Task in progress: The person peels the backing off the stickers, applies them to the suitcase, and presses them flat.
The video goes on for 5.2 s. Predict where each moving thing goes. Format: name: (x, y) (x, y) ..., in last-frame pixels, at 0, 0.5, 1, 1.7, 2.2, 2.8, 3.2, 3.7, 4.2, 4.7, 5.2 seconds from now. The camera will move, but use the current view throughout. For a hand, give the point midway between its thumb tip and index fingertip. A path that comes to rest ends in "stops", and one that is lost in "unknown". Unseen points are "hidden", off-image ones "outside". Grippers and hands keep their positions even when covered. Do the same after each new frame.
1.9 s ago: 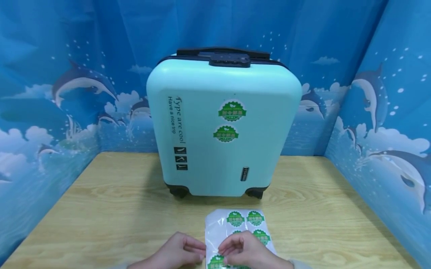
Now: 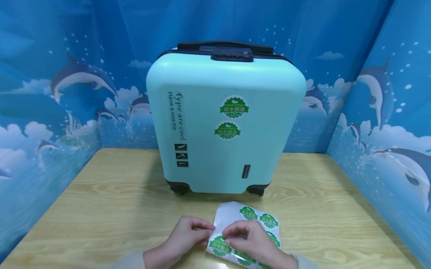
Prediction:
white sheet of green stickers: (243, 235) (243, 227) (246, 224) (248, 223) (248, 223) (247, 222) (244, 218) stops
round green sticker: (220, 246) (222, 240) (224, 236) (226, 231) (226, 232) (224, 233) (223, 228) stops
left hand: (214, 232) (215, 229) (219, 227) (221, 227) (220, 226) (219, 225) (216, 216) (218, 217) (221, 221) stops
right hand: (223, 239) (223, 241) (223, 239) (223, 236) (223, 238) (223, 237) (223, 234) (224, 231) (223, 229) stops

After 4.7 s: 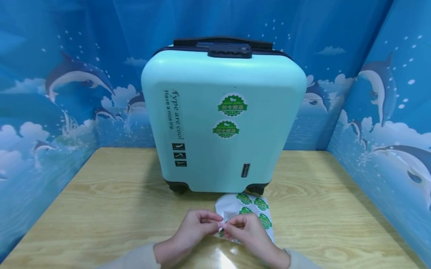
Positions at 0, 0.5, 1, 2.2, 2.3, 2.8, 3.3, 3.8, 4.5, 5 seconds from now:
left hand: (221, 223) (221, 224) (221, 224) (219, 224) (218, 222) (215, 222) stops

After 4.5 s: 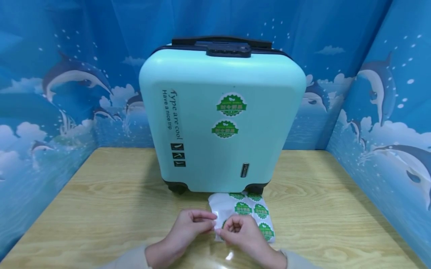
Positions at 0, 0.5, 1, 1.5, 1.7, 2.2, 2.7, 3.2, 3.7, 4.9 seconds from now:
white sheet of green stickers: (239, 215) (238, 215) (233, 217) (229, 221) (229, 228) (227, 228) stops
round green sticker: (223, 227) (222, 229) (223, 229) (226, 224) (228, 219) (227, 214) (226, 199) (224, 188) (225, 181) (232, 176)
left hand: (215, 221) (212, 221) (205, 222) (199, 229) (197, 233) (190, 236) (198, 211) (219, 191) (227, 183) (227, 177)
right hand: (218, 234) (218, 236) (227, 232) (235, 226) (237, 221) (236, 216) (236, 200) (234, 189) (233, 184) (225, 183)

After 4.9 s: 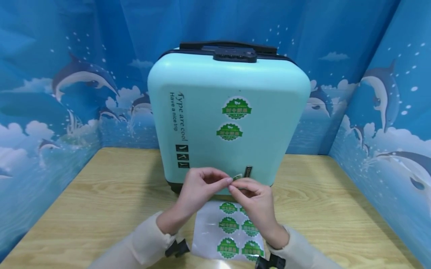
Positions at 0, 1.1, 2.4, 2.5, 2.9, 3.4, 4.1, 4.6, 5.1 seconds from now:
round green sticker: (236, 178) (226, 171) (225, 160) (225, 160) (226, 159) (226, 157) (226, 154) stops
left hand: (231, 179) (216, 168) (215, 158) (215, 158) (214, 157) (216, 158) (216, 156) stops
right hand: (229, 185) (237, 174) (235, 166) (235, 165) (236, 165) (236, 160) (234, 157) stops

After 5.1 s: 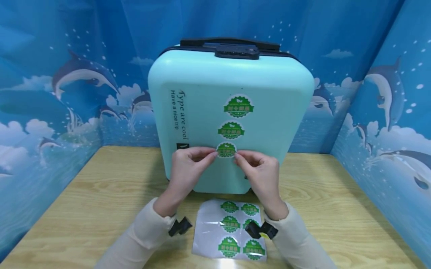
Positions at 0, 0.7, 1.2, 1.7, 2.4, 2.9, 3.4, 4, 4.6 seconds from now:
left hand: (217, 153) (216, 151) (216, 151) (216, 151) (215, 152) (214, 150) (217, 150) (223, 150) (232, 150)

